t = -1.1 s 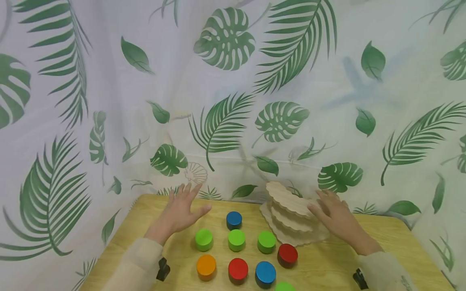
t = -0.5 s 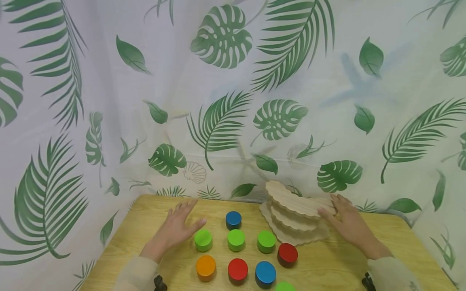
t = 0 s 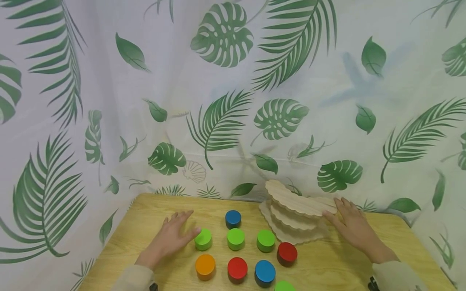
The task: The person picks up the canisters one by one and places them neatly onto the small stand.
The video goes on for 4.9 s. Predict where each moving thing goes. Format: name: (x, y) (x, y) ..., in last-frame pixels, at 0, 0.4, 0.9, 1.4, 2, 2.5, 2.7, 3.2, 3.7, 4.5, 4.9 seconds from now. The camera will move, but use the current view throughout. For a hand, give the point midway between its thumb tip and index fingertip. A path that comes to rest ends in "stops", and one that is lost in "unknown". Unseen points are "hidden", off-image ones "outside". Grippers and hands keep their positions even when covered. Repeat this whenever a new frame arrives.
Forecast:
green canister: (203, 239) (203, 239) (203, 239) (202, 237) (202, 229) (215, 221) (220, 218) (224, 215) (235, 210) (253, 205) (265, 204)
left hand: (206, 213) (212, 221) (215, 226) (215, 229) (215, 220) (226, 214) (231, 212) (236, 208) (246, 204) (262, 200) (273, 200)

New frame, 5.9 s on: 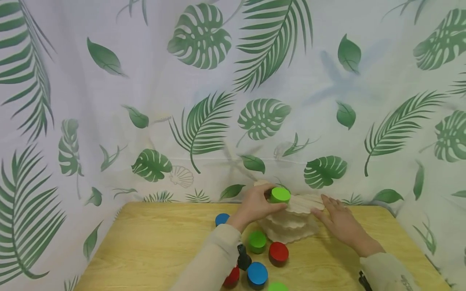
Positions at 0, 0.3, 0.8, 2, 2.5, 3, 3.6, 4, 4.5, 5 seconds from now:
green canister: (280, 196) (287, 197) (297, 196) (309, 195) stops
left hand: (287, 194) (292, 194) (301, 194) (313, 192) (315, 192) (315, 192) (313, 189) (296, 186) (274, 193) (246, 199)

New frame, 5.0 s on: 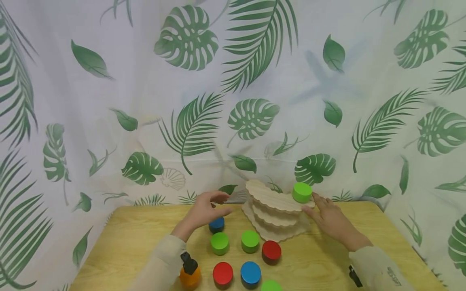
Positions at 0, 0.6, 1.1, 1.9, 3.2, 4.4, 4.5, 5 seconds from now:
blue canister: (216, 225) (216, 225) (216, 225) (216, 224) (213, 220) (218, 208) (220, 206) (230, 198)
left hand: (238, 199) (224, 205) (220, 208) (224, 214) (223, 214) (228, 203) (230, 202) (239, 195)

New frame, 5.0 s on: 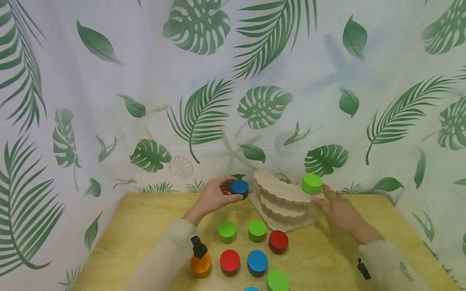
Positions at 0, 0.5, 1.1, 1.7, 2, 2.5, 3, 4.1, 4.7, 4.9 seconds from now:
blue canister: (240, 189) (251, 183) (265, 181) (280, 183) (285, 183) (291, 182) (293, 183) stops
left hand: (247, 186) (257, 180) (270, 178) (284, 180) (289, 180) (294, 180) stops

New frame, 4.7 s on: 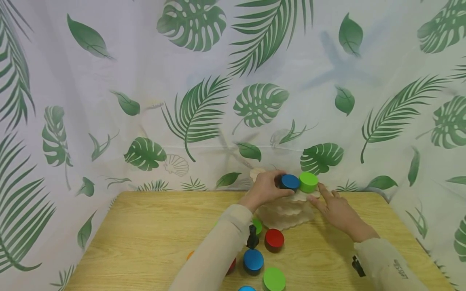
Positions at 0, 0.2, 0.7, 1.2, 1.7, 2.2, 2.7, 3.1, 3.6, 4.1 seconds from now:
left hand: (293, 180) (291, 180) (286, 180) (269, 186) (250, 193) (238, 201) (232, 210) (230, 217) (231, 220) (231, 221)

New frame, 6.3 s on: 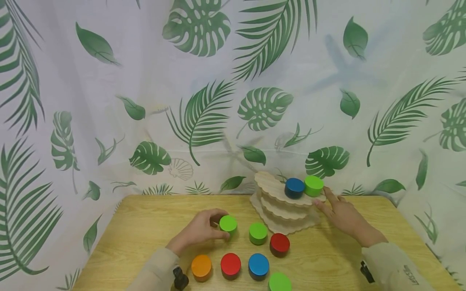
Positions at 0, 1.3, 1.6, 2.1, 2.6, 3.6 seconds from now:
green canister: (228, 226) (253, 190) (261, 186) (272, 184) stops
left hand: (237, 219) (261, 187) (267, 181) (277, 181) stops

